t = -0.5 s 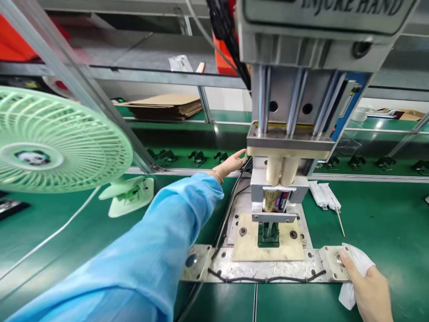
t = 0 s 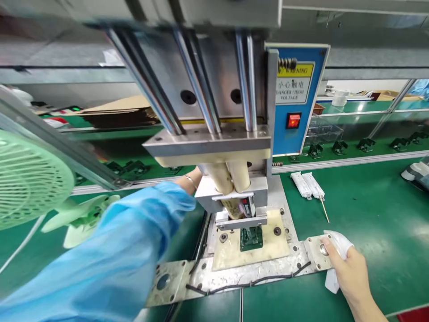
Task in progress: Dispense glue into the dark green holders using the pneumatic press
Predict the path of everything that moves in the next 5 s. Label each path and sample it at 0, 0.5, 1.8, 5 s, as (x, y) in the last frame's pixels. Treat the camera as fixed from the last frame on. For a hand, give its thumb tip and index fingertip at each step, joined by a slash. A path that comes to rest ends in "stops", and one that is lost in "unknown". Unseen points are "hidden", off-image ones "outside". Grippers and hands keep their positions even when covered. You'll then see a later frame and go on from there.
right hand: (323, 238)/(325, 246) (326, 238)/(330, 240) (330, 238)/(334, 238) (325, 238)/(330, 252)

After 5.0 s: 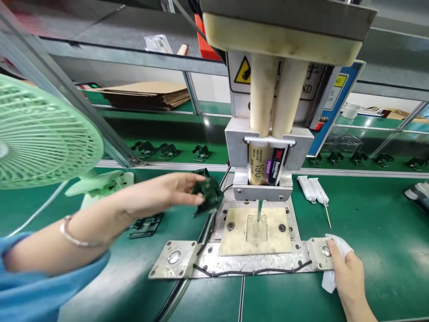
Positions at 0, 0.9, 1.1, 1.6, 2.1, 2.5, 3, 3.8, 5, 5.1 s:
right hand: (326, 241)/(328, 256) (328, 239)/(326, 248) (324, 240)/(329, 251) (324, 242)/(336, 258) (325, 242)/(338, 261) (325, 241)/(337, 261) (326, 241)/(334, 257) (326, 241)/(333, 254) (327, 241)/(333, 250) (327, 241)/(333, 249)

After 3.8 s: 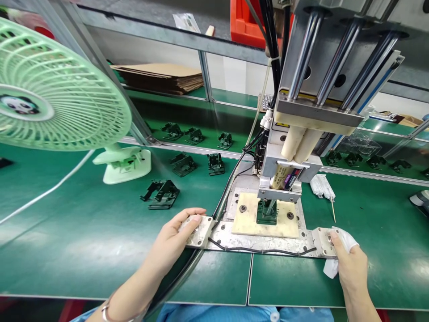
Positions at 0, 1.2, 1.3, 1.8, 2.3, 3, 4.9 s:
white wiping cloth: (343, 245) (344, 246) (345, 245) (345, 246) (343, 245) outside hidden
dark green plastic holder: (267, 212) (267, 212) (267, 212) (267, 212) (267, 216) (269, 305) hidden
left hand: (204, 214)/(204, 213) (205, 214)/(204, 213) (205, 215)/(204, 214) (249, 219)/(242, 188) (276, 212)/(270, 211) outside/(279, 275) unknown
right hand: (329, 232)/(334, 245) (330, 232)/(335, 242) (331, 232)/(335, 241) (331, 232)/(334, 240) (330, 232)/(333, 238) outside unknown

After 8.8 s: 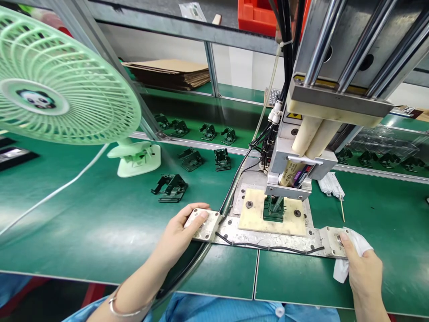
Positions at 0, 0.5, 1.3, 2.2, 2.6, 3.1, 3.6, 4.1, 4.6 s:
white wiping cloth: (354, 249) (354, 248) (354, 248) (354, 247) (354, 247) (354, 248) (365, 252) outside outside
dark green plastic holder: (273, 208) (273, 208) (273, 208) (273, 208) (273, 208) (274, 205) (246, 301) outside outside
left hand: (209, 211)/(207, 209) (209, 211)/(207, 209) (210, 211)/(208, 209) (210, 210)/(208, 209) (216, 209)/(210, 204) (281, 218)/(280, 197) (269, 241)/(272, 290) outside outside
right hand: (338, 233)/(344, 248) (339, 233)/(346, 249) (339, 233)/(347, 249) (339, 233)/(346, 246) (339, 233)/(345, 245) (339, 233)/(343, 243) (350, 240)/(351, 240) outside outside

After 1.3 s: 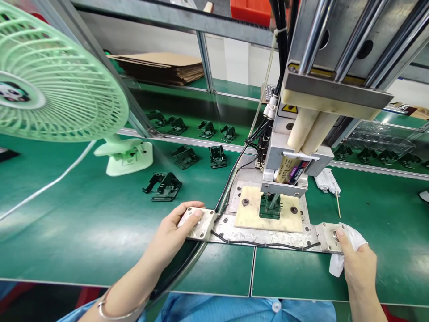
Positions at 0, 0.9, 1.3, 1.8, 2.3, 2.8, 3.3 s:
white wiping cloth: (349, 243) (349, 242) (349, 242) (349, 243) (360, 246) outside outside
dark green plastic holder: (269, 206) (269, 206) (269, 206) (271, 202) (242, 300) outside outside
left hand: (205, 210)/(203, 207) (205, 209)/(203, 208) (210, 208)/(205, 203) (278, 215)/(277, 194) (264, 239)/(268, 288) outside outside
right hand: (334, 229)/(343, 244) (335, 228)/(342, 241) (335, 228)/(341, 240) (335, 228)/(339, 238) (346, 235)/(347, 235) outside outside

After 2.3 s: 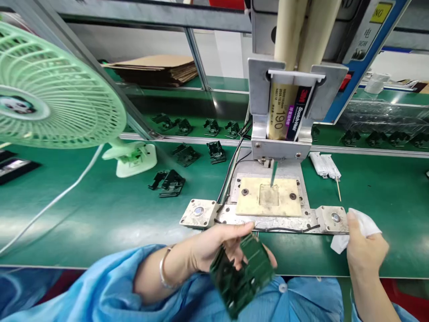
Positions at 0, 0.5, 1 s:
white wiping cloth: (359, 227) outside (302, 315)
dark green plastic holder: (241, 276) outside outside
left hand: (259, 222)/(266, 265) (264, 304)/outside (258, 312)/outside
right hand: (345, 217)/(347, 218) outside outside/(289, 316)

